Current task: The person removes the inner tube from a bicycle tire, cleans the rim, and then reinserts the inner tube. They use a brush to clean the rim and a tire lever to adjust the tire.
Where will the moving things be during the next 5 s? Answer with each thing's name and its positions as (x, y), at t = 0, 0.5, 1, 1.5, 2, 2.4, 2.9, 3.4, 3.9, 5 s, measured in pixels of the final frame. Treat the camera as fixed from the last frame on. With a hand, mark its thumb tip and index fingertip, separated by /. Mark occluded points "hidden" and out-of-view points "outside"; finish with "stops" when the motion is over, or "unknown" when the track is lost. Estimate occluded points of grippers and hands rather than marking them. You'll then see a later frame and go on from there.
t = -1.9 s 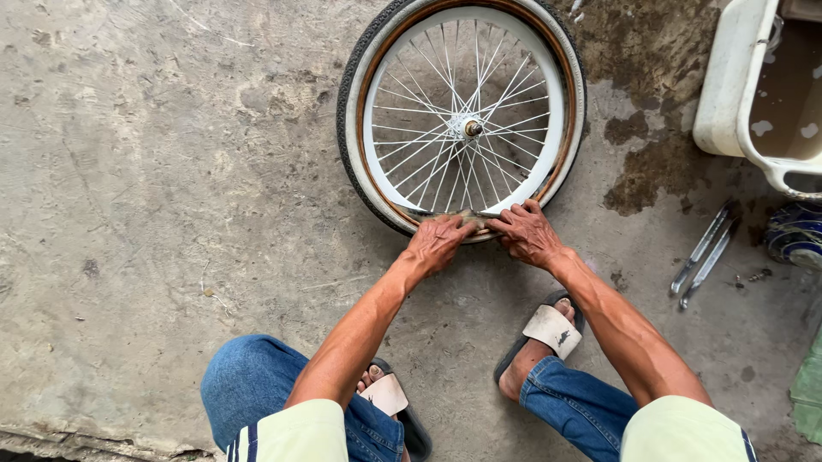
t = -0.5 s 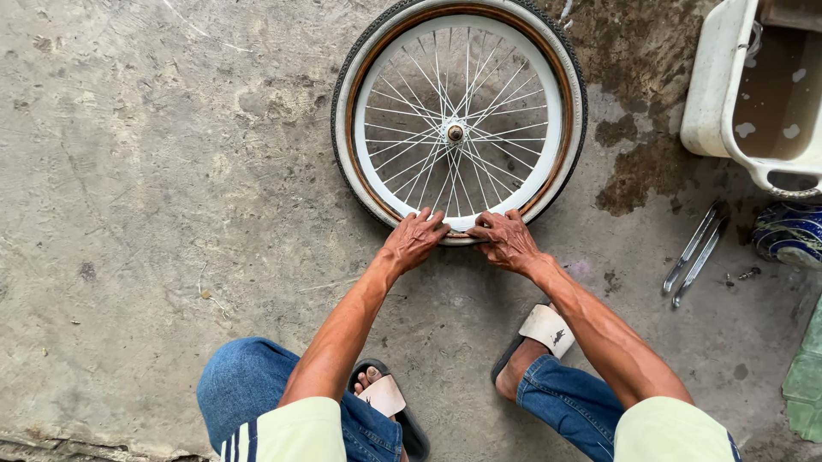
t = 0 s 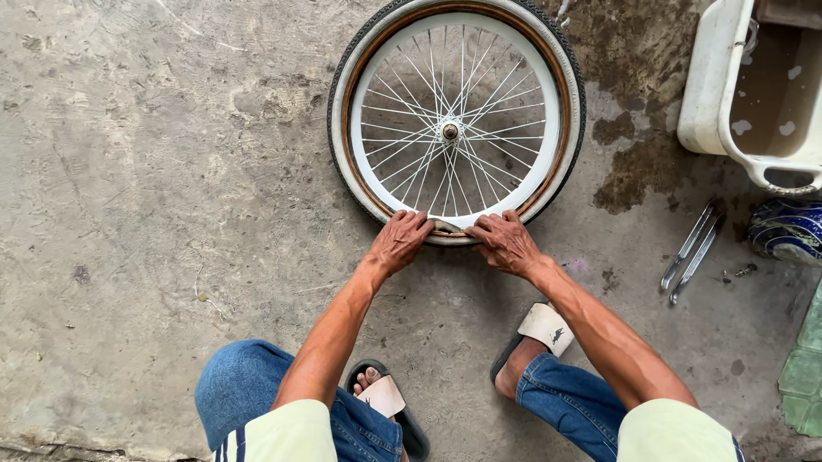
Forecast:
white spoked bicycle wheel with tire: (456, 121) (454, 125) (453, 129) (450, 132) stops
left hand: (416, 239)/(428, 225) (420, 256)/(419, 233) (424, 254)/(441, 234) (426, 266)/(425, 235) (392, 244)/(402, 233) (379, 249)/(379, 239) (363, 223)/(379, 209) (404, 240)/(414, 233) (375, 221)/(382, 217) (430, 240)/(433, 223)
right hand: (480, 249)/(468, 232) (493, 253)/(492, 239) (472, 259)/(462, 230) (459, 263)/(448, 240) (489, 255)/(485, 238) (479, 258)/(479, 247) (504, 240)/(502, 231) (476, 270)/(486, 246) (493, 250)/(497, 245) (485, 233)/(492, 235)

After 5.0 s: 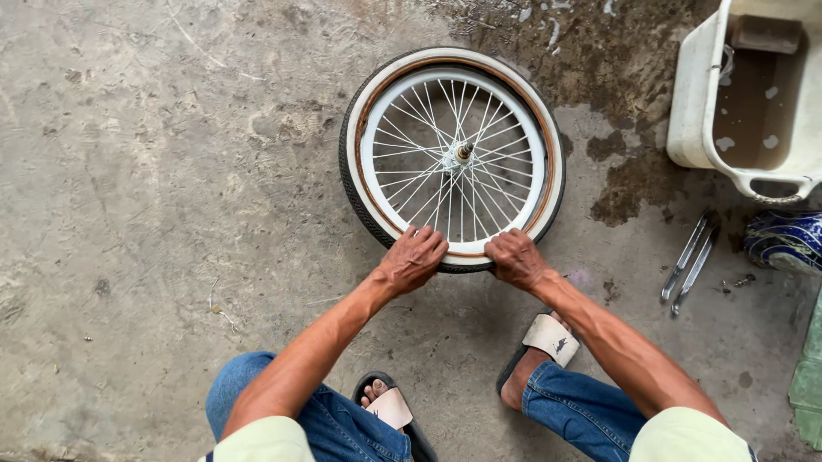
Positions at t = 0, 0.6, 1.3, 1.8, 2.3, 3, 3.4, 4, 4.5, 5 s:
white spoked bicycle wheel with tire: (452, 159) (446, 160) (449, 170) (444, 169) (440, 170) (438, 167) (440, 173) stops
left hand: (435, 258)/(438, 242) (387, 245)/(392, 241) (384, 264)/(387, 233) (396, 263)/(401, 255) (357, 241)/(372, 226) (410, 266)/(416, 252) (398, 263)/(392, 265) (416, 303)/(422, 262) (362, 249)/(376, 235) (418, 295)/(436, 275)
right hand: (490, 253)/(496, 254) (508, 258)/(506, 230) (495, 281)/(498, 255) (505, 269)/(504, 246) (488, 275)/(494, 249) (482, 272)/(494, 246) (477, 285)/(488, 269) (477, 279)/(485, 260) (523, 251)/(520, 214) (492, 282)/(487, 262)

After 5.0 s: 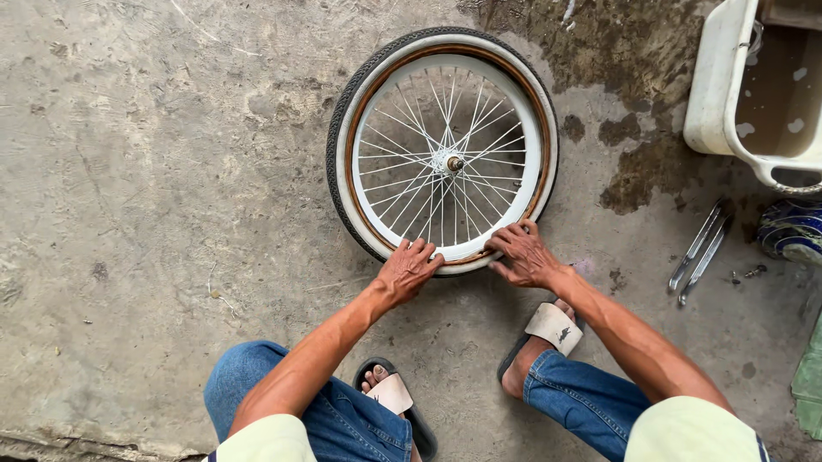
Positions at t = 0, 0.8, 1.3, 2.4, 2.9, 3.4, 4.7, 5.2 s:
left hand: (418, 277)/(437, 257) (425, 280)/(429, 253) (438, 280)/(452, 267) (438, 289)/(445, 272) (440, 284)/(450, 273) (441, 273)/(437, 264) (449, 276)/(454, 262) (454, 267)/(456, 253)
right hand: (493, 265)/(489, 245) (474, 277)/(469, 244) (474, 280)/(468, 263) (471, 283)/(459, 263) (469, 286)/(459, 269) (517, 218)/(549, 191) (494, 265)/(491, 240) (486, 254)/(492, 242)

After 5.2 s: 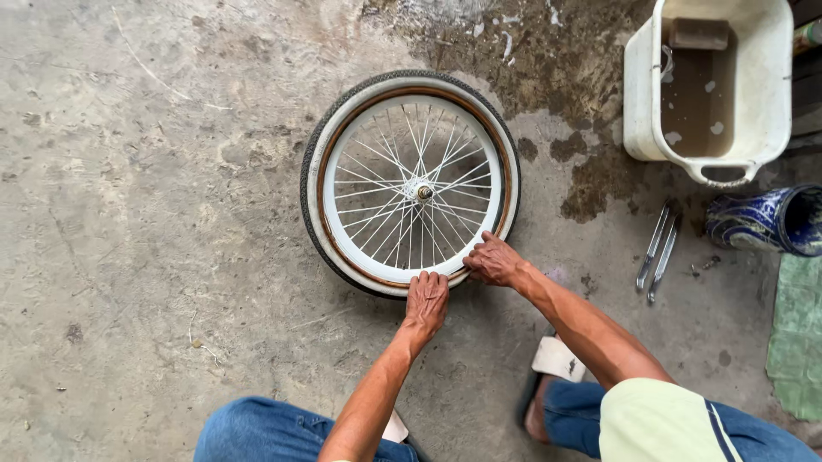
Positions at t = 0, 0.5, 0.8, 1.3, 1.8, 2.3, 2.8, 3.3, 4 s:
white spoked bicycle wheel with tire: (411, 185) (411, 180) (410, 171) (401, 170) (405, 170) (404, 172) (404, 171) (388, 183) (349, 203)
left hand: (440, 296)/(441, 282) (447, 299)/(440, 285) (436, 282)/(420, 266) (392, 262)/(365, 289) (407, 265)/(397, 261) (417, 269)/(406, 264) (416, 270)/(407, 265) (400, 282)/(382, 271) (348, 295)/(346, 289)
right hand: (470, 279)/(474, 267) (502, 259)/(495, 231) (477, 281)/(464, 257) (436, 275)/(426, 253) (441, 275)/(432, 252) (481, 274)/(466, 249) (479, 256)/(461, 236) (461, 275)/(440, 256) (798, 204)/(787, 208)

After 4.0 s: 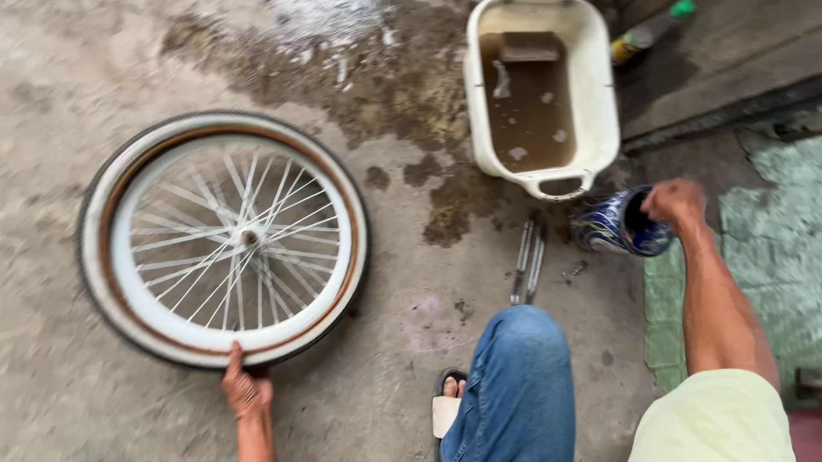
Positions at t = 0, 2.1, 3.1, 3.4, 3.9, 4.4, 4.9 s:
white spoked bicycle wheel with tire: (225, 240) (272, 205) (280, 212) (272, 212) (271, 209) (280, 199) (281, 197)
green-handled brush: hidden hidden (345, 111) (325, 115) (374, 251) (226, 244) (247, 266)
left hand: (234, 343)/(236, 334) (195, 302)/(213, 298) (213, 292)/(217, 287) (207, 300)/(207, 293) (210, 300)/(213, 295) (211, 302)/(227, 288) (216, 302)/(229, 285)

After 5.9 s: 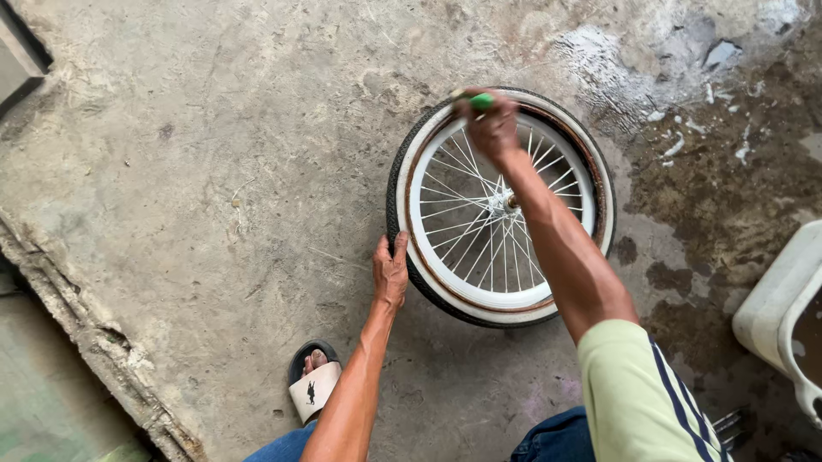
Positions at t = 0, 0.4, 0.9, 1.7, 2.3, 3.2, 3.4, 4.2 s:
white spoked bicycle wheel with tire: (501, 208) (497, 204) (489, 191) (442, 175) (444, 170) (452, 175) (453, 176) (466, 186)
green-handled brush: (475, 103) (618, 163) (520, 301) outside outside outside outside hidden
metal tire lever: (702, 439) (702, 439) (702, 439) (702, 439) (702, 439) (696, 419) (705, 417) outside
left hand: (403, 233)/(407, 240) (394, 224)/(402, 229) (388, 218)/(394, 229) (383, 228)/(351, 226) (389, 240)/(377, 231) (397, 246)/(388, 237) (398, 246)/(389, 237) (412, 249)/(400, 245)
right hand: (462, 82)/(461, 85) (606, 155)/(603, 152) (506, 297)/(506, 299) outside (647, 430)/(657, 446) (653, 390)/(659, 386) (665, 382)/(651, 370) (796, 327)/(807, 319)

